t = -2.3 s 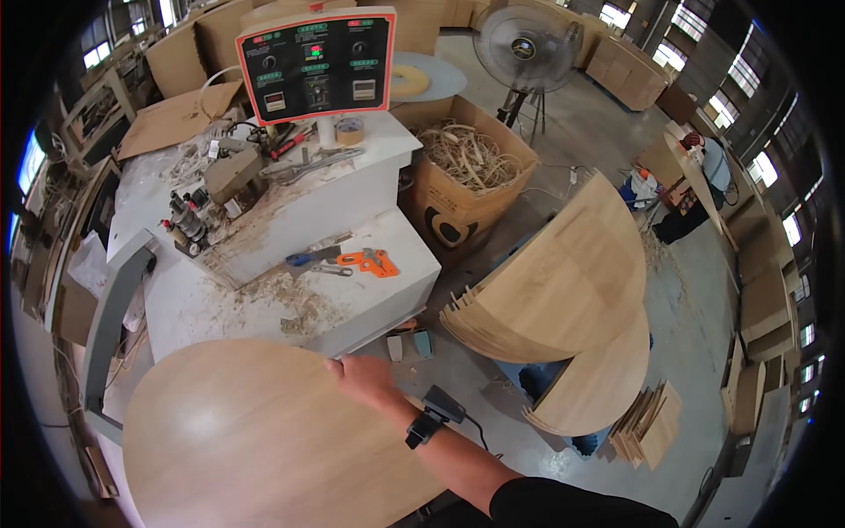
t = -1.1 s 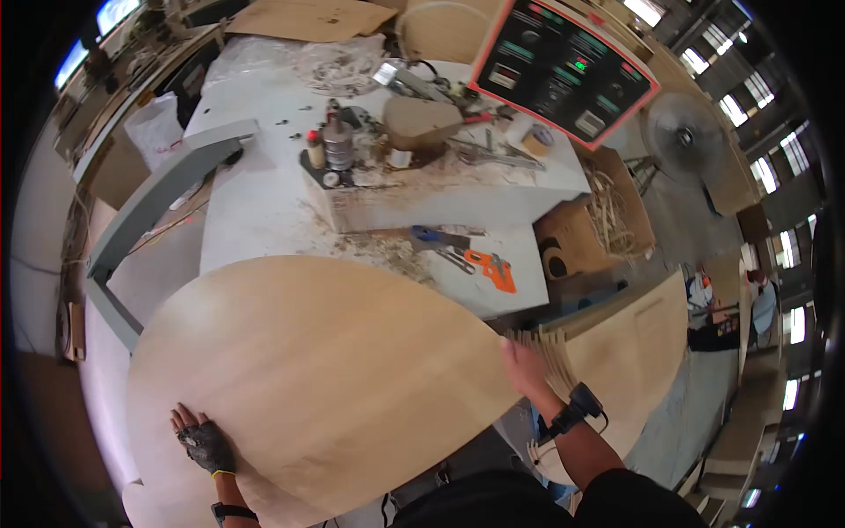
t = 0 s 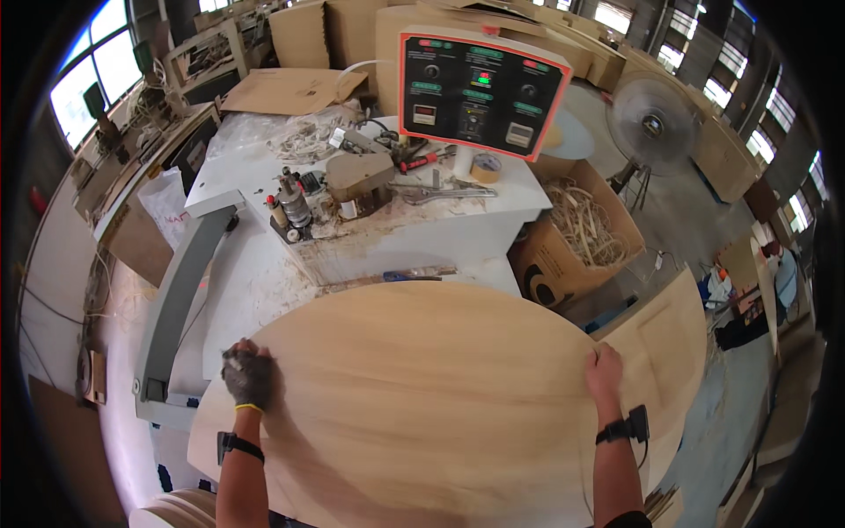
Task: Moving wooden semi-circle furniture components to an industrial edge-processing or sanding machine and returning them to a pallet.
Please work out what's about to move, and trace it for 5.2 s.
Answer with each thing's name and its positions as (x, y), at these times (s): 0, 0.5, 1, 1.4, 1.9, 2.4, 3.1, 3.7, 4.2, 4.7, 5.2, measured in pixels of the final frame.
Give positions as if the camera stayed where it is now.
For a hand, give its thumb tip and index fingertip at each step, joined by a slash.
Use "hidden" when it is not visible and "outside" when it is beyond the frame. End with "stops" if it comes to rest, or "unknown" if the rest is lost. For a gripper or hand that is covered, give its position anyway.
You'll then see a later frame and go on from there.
semi-circular wooden panel: (422, 403) (443, 366) (435, 365) (490, 381) (518, 392) (558, 424) (557, 422) (474, 379) (478, 363) (480, 350) (467, 342)
left hand: (255, 351)/(242, 346) (365, 284)/(357, 283) (278, 344)/(272, 351) (357, 301)/(350, 300) (376, 287)/(375, 288) (341, 275)/(335, 271) (324, 256)/(325, 261) (362, 310)/(335, 282) (328, 317)/(334, 327) (355, 284)/(355, 290) (364, 247)/(365, 265)
right hand: (591, 351)/(598, 350) (606, 322)/(612, 323) (599, 314)/(603, 312) (453, 286)/(453, 275) (574, 310)/(576, 306) (651, 429)/(653, 428) outside (652, 431)/(654, 432) (644, 463)/(653, 455) (634, 483)/(643, 477) (590, 488)/(602, 483)

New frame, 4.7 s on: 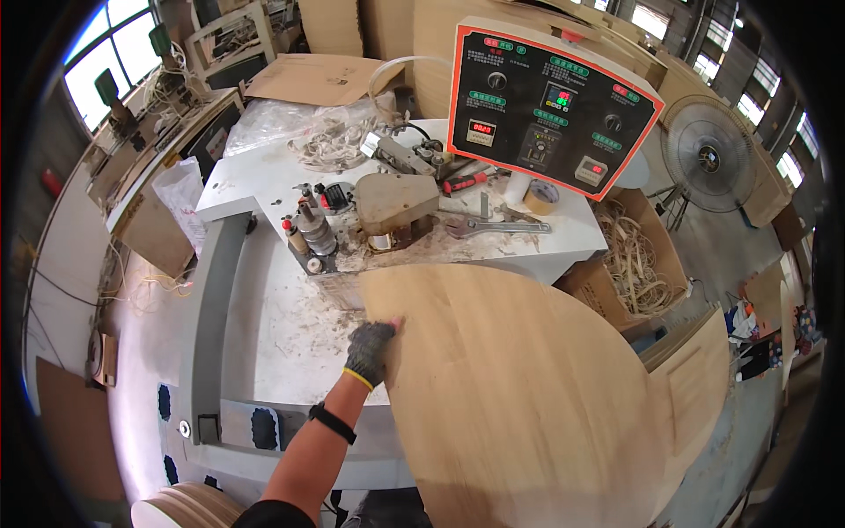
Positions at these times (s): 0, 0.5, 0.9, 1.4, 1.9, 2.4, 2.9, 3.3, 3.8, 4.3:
semi-circular wooden panel: (522, 403) (510, 395) (509, 385) (489, 375) (460, 372) (421, 370) (404, 373) (387, 374) (370, 376) (349, 380)
left hand: (398, 326)/(396, 329) (411, 286)/(410, 303) (416, 291)/(411, 297) (377, 291)/(375, 309) (332, 298)/(333, 308) (279, 285)/(269, 251) (246, 298)/(241, 281) (234, 305)/(227, 283) (202, 324)/(195, 309) (184, 341)/(178, 325)

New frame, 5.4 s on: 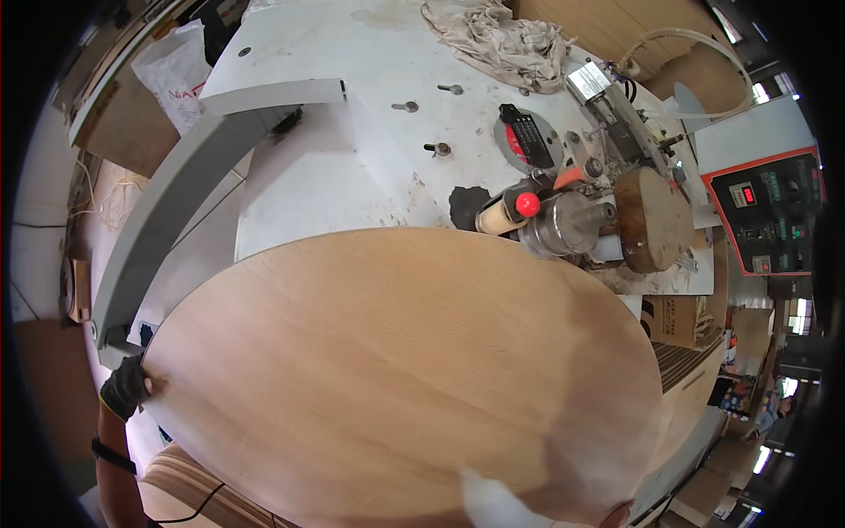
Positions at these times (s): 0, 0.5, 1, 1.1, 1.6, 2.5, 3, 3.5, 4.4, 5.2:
semi-circular wooden panel: (409, 383) (384, 381) (364, 381) (369, 385) (376, 380) (433, 388) (453, 389) (446, 391) (421, 390) (393, 372)
left hand: (158, 382)/(149, 354) (250, 291)/(254, 231) (147, 426)/(141, 410) (140, 436)/(129, 419) (146, 359)/(141, 352) (284, 224)/(279, 208) (353, 238)/(334, 229) (380, 244)/(366, 237) (342, 228)/(337, 217) (368, 240)/(347, 236)
right hand: (617, 510)/(627, 505) (620, 505)/(633, 496) (644, 464)/(646, 462) (641, 453)/(638, 457) (654, 438)/(641, 445) (588, 484)/(573, 471) (588, 465)/(569, 450) (584, 440)/(570, 428) (554, 403)/(561, 385) (502, 370)/(512, 351)

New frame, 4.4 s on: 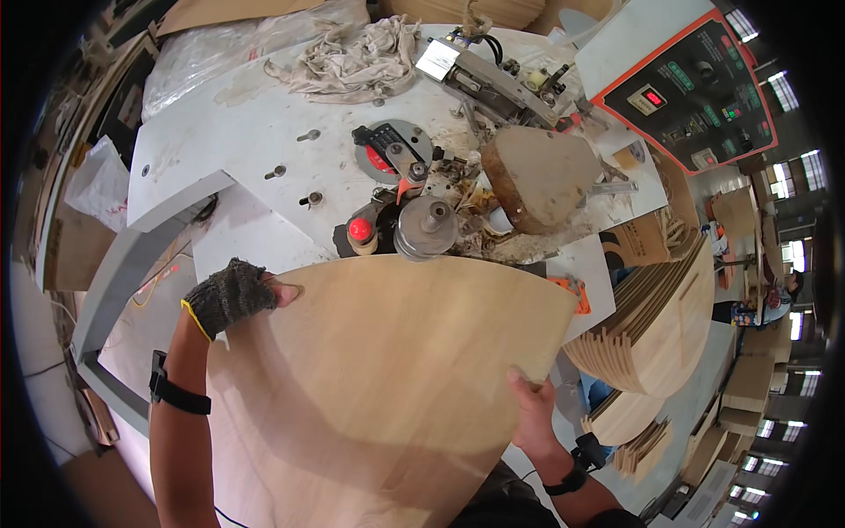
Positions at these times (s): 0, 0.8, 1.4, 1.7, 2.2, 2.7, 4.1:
semi-circular wooden panel: (376, 403) (344, 393) (290, 387) (265, 411) (217, 465) (294, 522) outside
left hand: (268, 292)/(261, 285) (288, 295)/(276, 296) (347, 296)/(332, 278) (354, 317)/(335, 297) (429, 377)/(428, 366) outside outside
right hand: (510, 375)/(516, 354) (436, 365)/(447, 343) (357, 372)/(377, 350) (309, 394)/(334, 371) (314, 450)/(319, 424) (470, 400)/(447, 395) (317, 443)/(308, 413)

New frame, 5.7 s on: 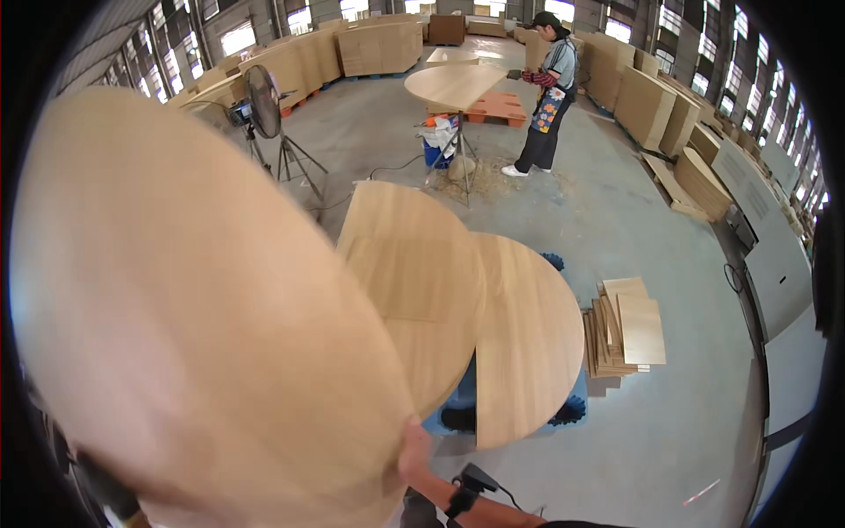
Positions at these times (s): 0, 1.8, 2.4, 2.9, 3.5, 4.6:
semi-circular wooden panel: (205, 330) (363, 307) stops
small rectangular wooden board: (642, 330) (631, 333) (654, 317) (591, 319) (559, 330) (521, 339)
left hand: (98, 439)/(102, 443) (410, 509)/(411, 516) (506, 509)/(502, 508) outside outside (527, 525)/(533, 517)
right hand: (405, 419)/(391, 429) (610, 383)/(609, 382) (662, 347)/(659, 350) (641, 342)/(633, 345) (622, 349)/(622, 357) (560, 355)/(559, 355)

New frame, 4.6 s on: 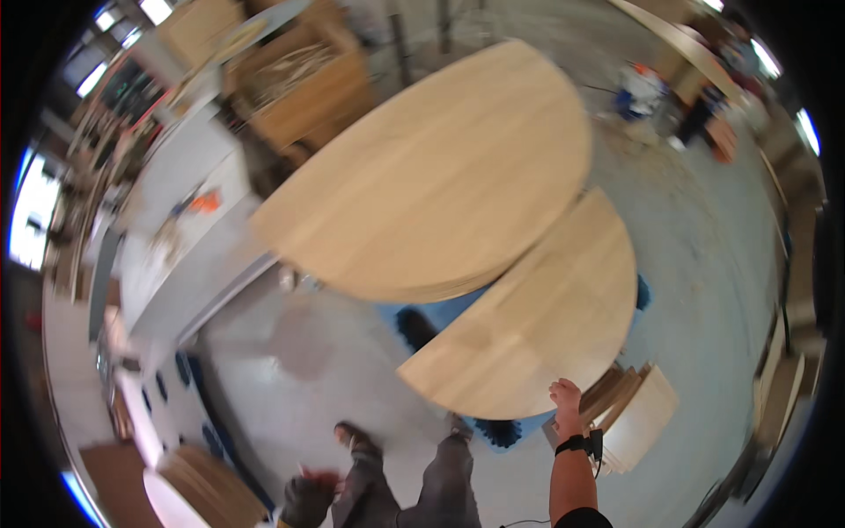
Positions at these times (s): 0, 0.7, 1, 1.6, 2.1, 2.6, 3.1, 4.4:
semi-circular wooden panel: hidden (181, 511) (181, 511) (181, 511) (181, 511) (181, 511) (181, 511) (163, 460)
left hand: (315, 473)/(337, 473) (142, 480)/(165, 437) (141, 478)/(147, 439) (100, 454)/(118, 437) (109, 480)/(112, 455) (114, 491)/(116, 466) (141, 482)/(150, 479) (188, 515)/(188, 507)
right hand: (555, 382)/(555, 380) (165, 464)/(162, 457) (149, 460)/(148, 456) (122, 419)/(124, 417) (112, 462)/(109, 460) (105, 452)/(104, 453) (158, 450)/(157, 449) (136, 420)/(144, 425)

